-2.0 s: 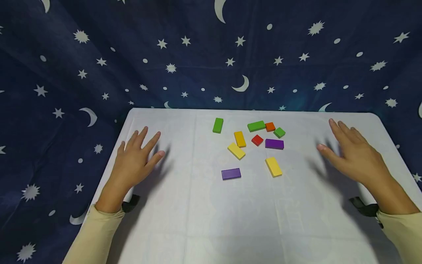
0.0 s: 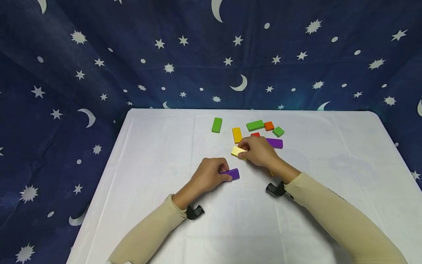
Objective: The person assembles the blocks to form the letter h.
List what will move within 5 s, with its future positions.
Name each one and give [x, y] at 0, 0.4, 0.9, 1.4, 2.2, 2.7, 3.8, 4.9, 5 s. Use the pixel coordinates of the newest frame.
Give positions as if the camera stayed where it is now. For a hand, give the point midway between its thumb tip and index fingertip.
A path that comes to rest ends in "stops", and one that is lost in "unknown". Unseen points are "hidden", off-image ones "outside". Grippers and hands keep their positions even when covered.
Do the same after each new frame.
purple rectangular block: [231, 175] [223, 166] stops
pale yellow rectangular block: [239, 153] [237, 152] [229, 146] [225, 145] [222, 148] stops
left hand: [232, 176] [224, 166] [221, 162] [220, 163] [219, 166] [219, 166] [218, 163] [223, 161] [223, 161]
right hand: [240, 152] [235, 149] [230, 141] [225, 142] [224, 147] [224, 148] [225, 147] [226, 143] [226, 140]

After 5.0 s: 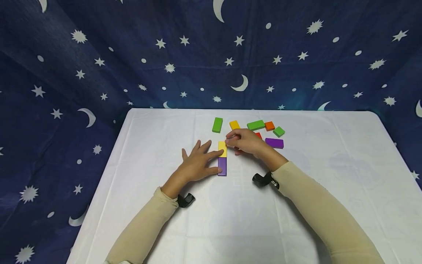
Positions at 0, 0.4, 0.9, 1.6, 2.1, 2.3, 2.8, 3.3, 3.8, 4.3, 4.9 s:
green rectangular block: [218, 125] [218, 125] [217, 125] [218, 126] [224, 131] stops
right hand: [227, 140] [225, 121] [221, 121] [222, 122] [227, 127] [227, 129] stops

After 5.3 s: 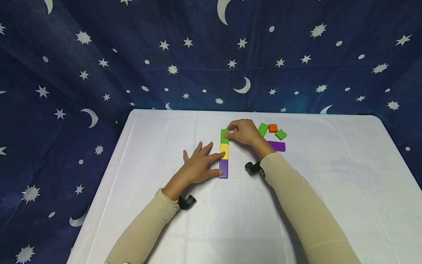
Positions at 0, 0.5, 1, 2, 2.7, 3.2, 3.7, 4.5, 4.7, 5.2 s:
golden yellow rectangular block: hidden [239, 133] [238, 130] [239, 131] [238, 128] [234, 123] [230, 120] stops
right hand: [227, 133] [233, 120] [238, 127] [239, 129] [238, 125] [236, 118] stops

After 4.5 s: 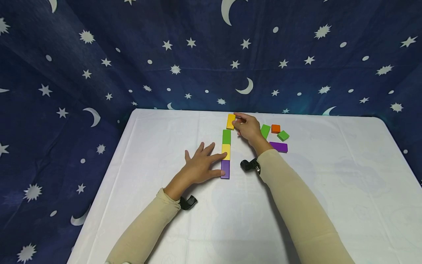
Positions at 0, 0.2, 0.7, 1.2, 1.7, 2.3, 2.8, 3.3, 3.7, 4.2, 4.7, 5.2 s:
right hand: [235, 117] [235, 118] [235, 118] [233, 120] [232, 120] [232, 120] [232, 121] [232, 121] [232, 121] [234, 119] [243, 116] [262, 134]

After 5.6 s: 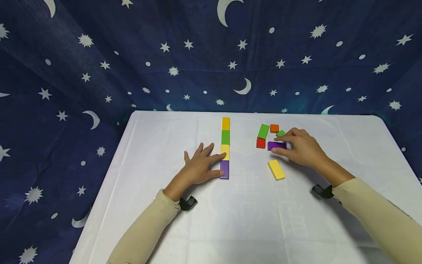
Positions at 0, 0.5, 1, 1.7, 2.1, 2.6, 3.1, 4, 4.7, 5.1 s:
purple rectangular block: [277, 147] [277, 147] [278, 147] [277, 147] [278, 148] [280, 148] [280, 148] [271, 153] [262, 163] [262, 165]
right hand: [277, 146] [282, 147] [283, 147] [283, 148] [283, 149] [284, 149] [285, 149] [274, 150] [265, 160] [264, 162]

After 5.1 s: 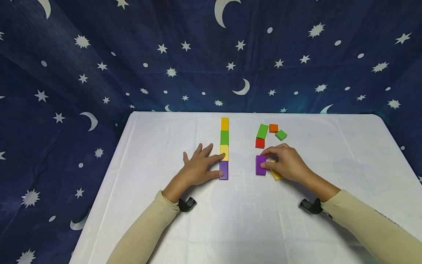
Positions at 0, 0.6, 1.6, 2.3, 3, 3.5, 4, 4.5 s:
right hand: [263, 162] [260, 167] [261, 168] [261, 168] [261, 168] [262, 168] [265, 166] [274, 170]

